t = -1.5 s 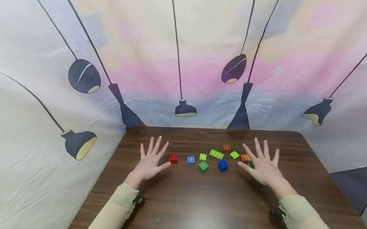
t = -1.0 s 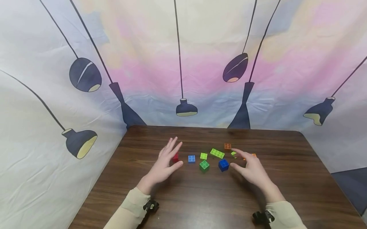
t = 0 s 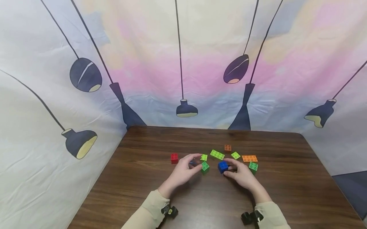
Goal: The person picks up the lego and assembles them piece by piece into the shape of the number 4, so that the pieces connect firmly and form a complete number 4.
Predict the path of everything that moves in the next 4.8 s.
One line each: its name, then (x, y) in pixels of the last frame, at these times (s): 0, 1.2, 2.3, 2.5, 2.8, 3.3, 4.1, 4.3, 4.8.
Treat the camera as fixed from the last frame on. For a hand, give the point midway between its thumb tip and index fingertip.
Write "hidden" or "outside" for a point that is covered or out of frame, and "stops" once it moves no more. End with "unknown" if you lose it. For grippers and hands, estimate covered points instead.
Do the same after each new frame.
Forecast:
dark blue square lego brick: (223, 167) (222, 173) (219, 178) (219, 178) (219, 178) (219, 178) (219, 179) stops
green square lego brick: (205, 167) (205, 167) (205, 166) (205, 166) (205, 166) (204, 166) (216, 168) (218, 171) (220, 173)
left hand: (198, 161) (200, 168) (202, 168) (202, 168) (201, 168) (201, 168) (213, 168) (215, 171) (216, 172)
right hand: (219, 167) (218, 176) (216, 180) stops

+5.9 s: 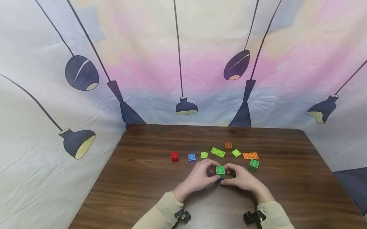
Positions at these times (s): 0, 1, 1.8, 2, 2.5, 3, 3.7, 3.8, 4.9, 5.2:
left hand: (216, 173) (216, 173) (216, 173) (216, 173) (216, 173) (216, 173) (215, 173) (215, 173) (213, 152) (216, 151)

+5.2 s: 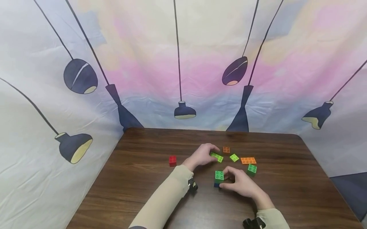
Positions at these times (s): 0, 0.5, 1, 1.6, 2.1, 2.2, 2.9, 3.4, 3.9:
long lime green lego brick: (217, 157) (217, 157) (217, 157) (213, 155) (212, 167) (213, 169) (216, 173) stops
left hand: (214, 156) (214, 158) (213, 158) (211, 156) (212, 169) (213, 171) (215, 176) stops

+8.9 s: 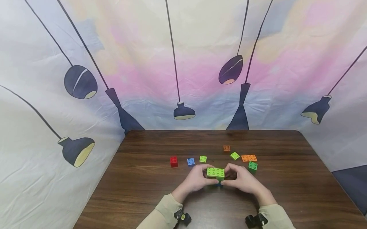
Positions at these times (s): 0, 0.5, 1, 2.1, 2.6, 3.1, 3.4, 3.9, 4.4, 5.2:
long orange lego brick: (249, 158) (249, 158) (249, 158) (249, 158) (249, 159) (250, 156) (246, 151) (233, 151) (215, 165) (212, 170)
right hand: (218, 180) (218, 180) (217, 178) (250, 158) (249, 159) (251, 158) (247, 153) (234, 155) (215, 168) (212, 172)

